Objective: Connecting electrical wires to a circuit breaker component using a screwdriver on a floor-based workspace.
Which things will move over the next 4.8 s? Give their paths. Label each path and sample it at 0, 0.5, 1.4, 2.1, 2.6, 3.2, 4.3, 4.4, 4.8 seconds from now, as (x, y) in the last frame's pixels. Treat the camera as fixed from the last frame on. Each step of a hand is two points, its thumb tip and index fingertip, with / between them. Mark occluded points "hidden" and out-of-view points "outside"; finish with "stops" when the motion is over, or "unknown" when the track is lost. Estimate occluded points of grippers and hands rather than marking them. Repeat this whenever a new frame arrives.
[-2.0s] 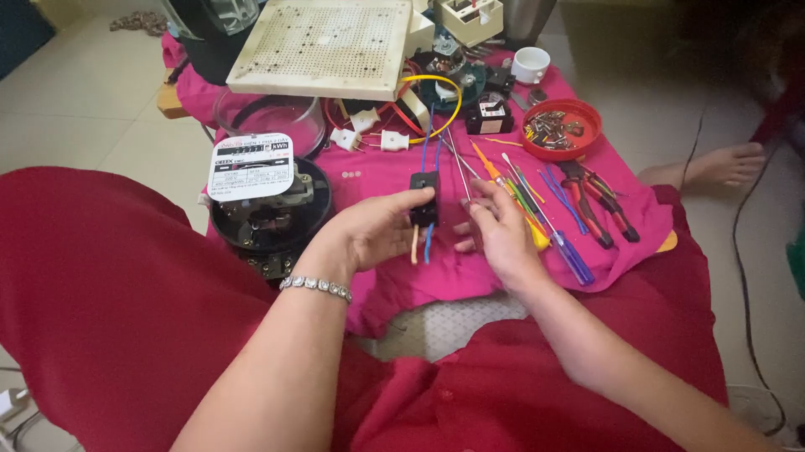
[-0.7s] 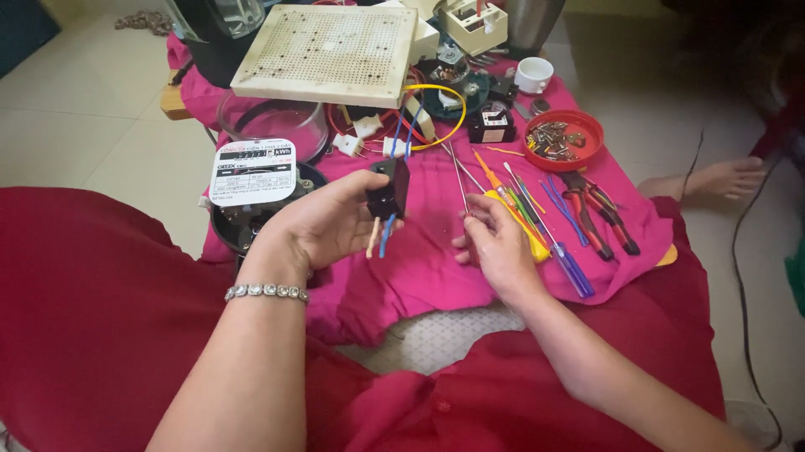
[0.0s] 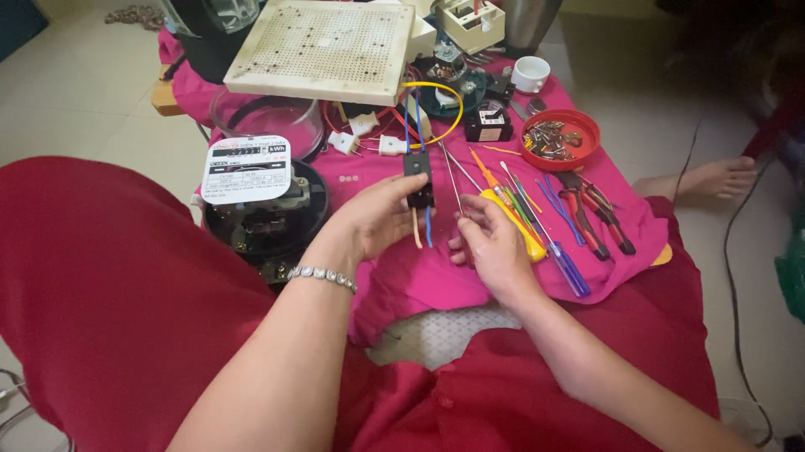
black circuit breaker with blue wires attached: (418, 180) (419, 151) (446, 130) (443, 124) (449, 120) (437, 126) stops
red-handled screwdriver: (459, 208) (457, 210) (459, 212) (456, 207) (497, 237) (464, 211) (406, 167) (406, 165) (404, 154)
black circuit breaker with white face label: (488, 123) (488, 123) (488, 123) (488, 123) (488, 123) (488, 123) (498, 118) (499, 117) (514, 107)
left hand: (425, 174)/(416, 176) (430, 155)/(416, 144) (447, 188)/(440, 179) (436, 171)/(436, 166) (460, 170)/(460, 151) (471, 184)/(479, 186) (429, 173)/(410, 138) (429, 171)/(411, 136) (431, 165)/(428, 143)
right hand: (462, 222)/(460, 200) (460, 225)/(460, 201) (462, 227)/(461, 205) (456, 235)/(453, 218) (501, 252)/(499, 222) (471, 229)/(474, 200) (505, 138)/(519, 89) (501, 138)/(512, 95) (504, 126)/(523, 97)

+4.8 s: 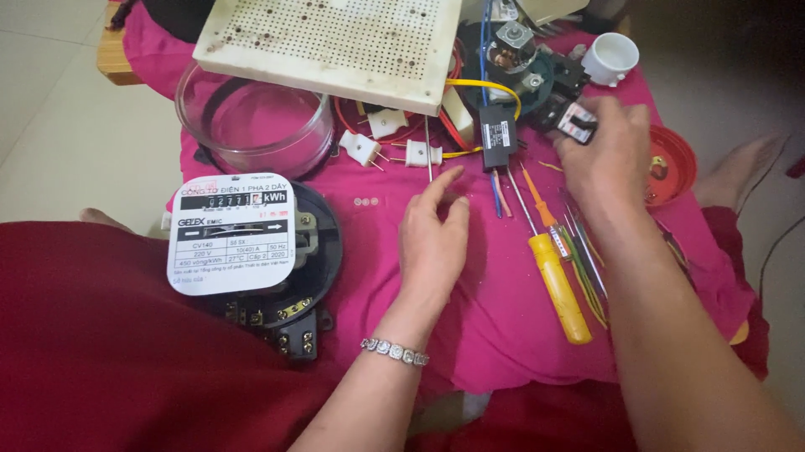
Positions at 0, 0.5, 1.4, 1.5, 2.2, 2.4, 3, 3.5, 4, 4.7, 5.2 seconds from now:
red-handled screwdriver: (431, 188) (447, 243) (425, 217) (424, 217) (418, 261) (416, 285) (387, 327) (375, 344) (371, 350) (408, 342) (420, 323)
black circuit breaker with white face label: (572, 122) (447, 191) (420, 179) (419, 179) (411, 217) (402, 238) (388, 279) (380, 305) (378, 305) (411, 296) (426, 272)
plain black circuit breaker: (569, 77) (569, 77) (541, 81) (541, 83) (550, 115) (502, 181) (434, 253) (434, 253) (434, 253) (468, 242) (465, 251)
left hand: (467, 207)/(463, 174) (434, 171)/(457, 177) (402, 166)/(436, 187) (401, 167)/(437, 187) (390, 198)/(420, 211) (390, 210)/(404, 234) (397, 251)/(386, 263) (390, 282)/(377, 288) (385, 281)/(373, 283) (401, 266)/(405, 273) (394, 250)/(406, 253)
right hand: (555, 144)/(585, 108) (455, 214)/(453, 173) (537, 97)/(555, 58) (532, 100)/(549, 62) (549, 133)/(578, 111) (499, 197)/(526, 176) (506, 295)/(515, 257) (521, 308)/(529, 269) (459, 420)/(443, 367) (471, 265)/(501, 231) (424, 358)/(434, 321)

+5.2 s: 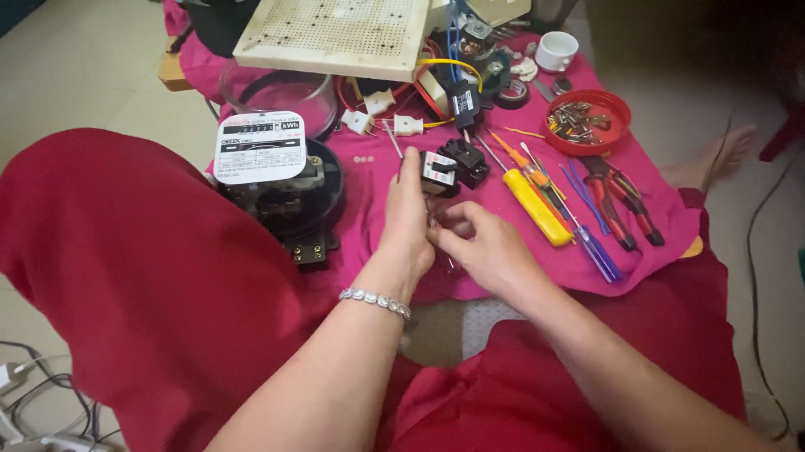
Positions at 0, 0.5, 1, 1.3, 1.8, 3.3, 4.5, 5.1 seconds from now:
red-handled screwdriver: (430, 218) (470, 216) (510, 225) (518, 233) (501, 246) (492, 256) (502, 251) (500, 251)
black circuit breaker with white face label: (435, 172) (429, 165) (414, 154) (416, 165) (421, 173) (435, 173) stops
left hand: (409, 148)/(419, 168) (421, 131)/(404, 147) (383, 144)/(385, 152) (390, 155)/(387, 156) (390, 165)/(405, 155) (410, 171)/(420, 155) (419, 166)/(419, 156) (421, 165)/(419, 156)
right hand: (433, 238)/(443, 219) (485, 232)/(478, 224) (520, 254)/(517, 236) (529, 267)/(525, 247) (513, 273)/(507, 250) (515, 270)/(488, 256) (507, 282)/(504, 243) (517, 271)/(505, 253)

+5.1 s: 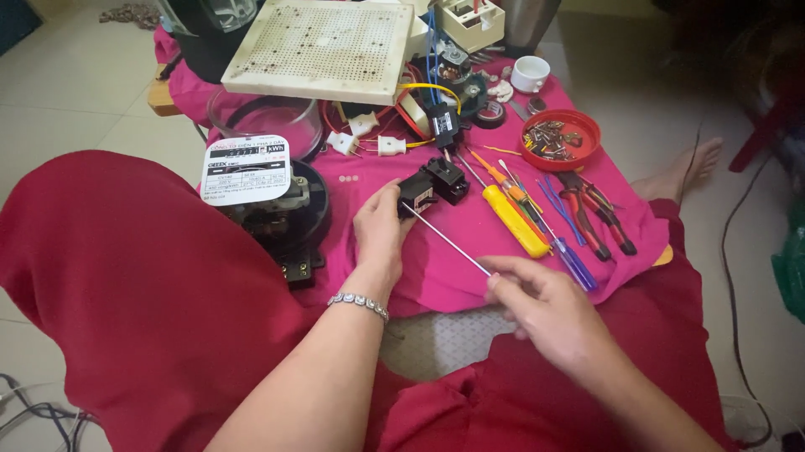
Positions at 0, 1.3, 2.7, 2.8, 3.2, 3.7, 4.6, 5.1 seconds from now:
black circuit breaker with white face label: (416, 193) (416, 194) (418, 194) (418, 194) (416, 192) (396, 185) (413, 193) (416, 196)
left hand: (400, 186)/(398, 177) (400, 186)/(398, 178) (401, 187)/(400, 178) (400, 185)/(400, 177) (394, 184)/(395, 178) (364, 183)/(378, 179) (391, 182)/(393, 176) (393, 188)/(404, 175)
right hand: (495, 285)/(483, 268) (509, 274)/(489, 263) (496, 286)/(498, 256) (505, 283)/(496, 263) (503, 287)/(500, 258) (504, 283)/(499, 254) (502, 290)/(496, 274) (501, 288)/(481, 277)

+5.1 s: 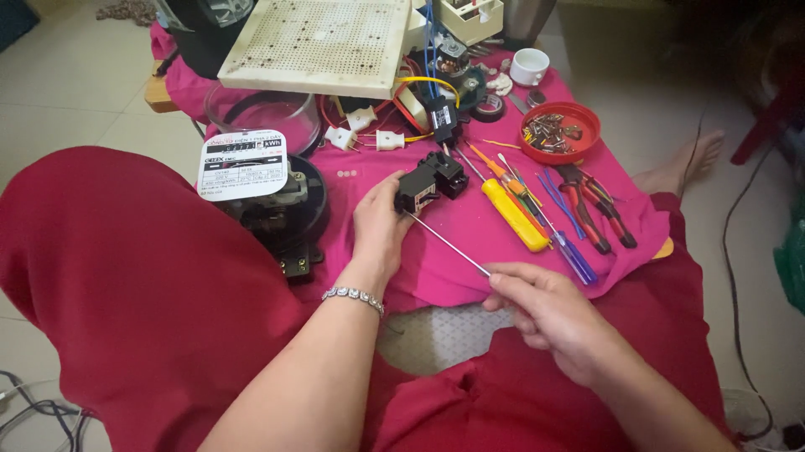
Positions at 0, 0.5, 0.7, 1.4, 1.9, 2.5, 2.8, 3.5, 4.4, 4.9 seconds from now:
right hand: (501, 282)/(481, 272) (493, 293)/(489, 269) (499, 292)/(491, 260) (492, 286)/(487, 267) (492, 283)/(484, 264) (503, 278)/(490, 258) (505, 270)/(496, 257) (499, 283)/(500, 254) (500, 276)/(494, 261) (503, 283)/(489, 273)

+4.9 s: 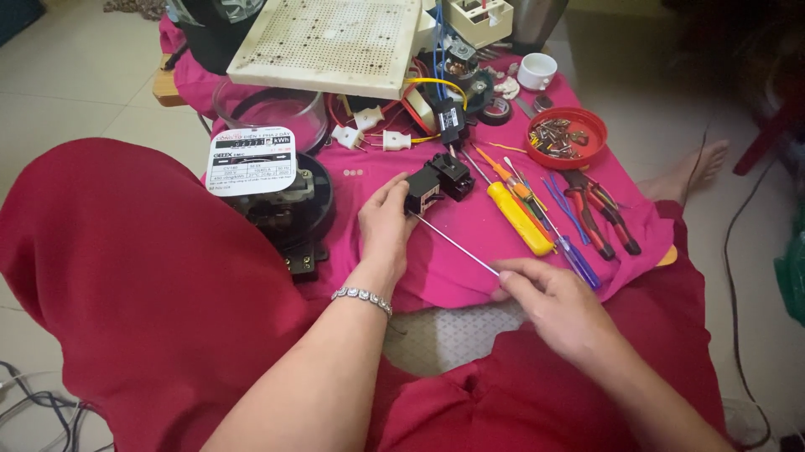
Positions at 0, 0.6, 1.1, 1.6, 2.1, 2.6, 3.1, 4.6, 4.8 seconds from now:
red-handled screwdriver: (488, 267) (497, 257) (494, 258) (495, 262) (496, 263) (497, 263) (496, 263) (439, 227) (439, 227)
black circuit breaker with white face label: (423, 191) (415, 184) (423, 188) (425, 187) (426, 188) (426, 188) (427, 188) (395, 169) (395, 175)
left hand: (406, 183)/(404, 171) (390, 176)/(396, 172) (399, 178)/(404, 171) (405, 182)/(408, 172) (405, 183)/(408, 172) (405, 183)/(409, 172) (406, 182)/(409, 173) (368, 163)/(387, 177) (370, 165)/(385, 180)
right hand: (508, 284)/(493, 274) (507, 288)/(501, 258) (501, 286)/(494, 257) (505, 286)/(501, 258) (507, 291)/(503, 260) (508, 288)/(502, 258) (507, 283)/(504, 256) (459, 235)/(462, 212) (542, 208)/(542, 202)

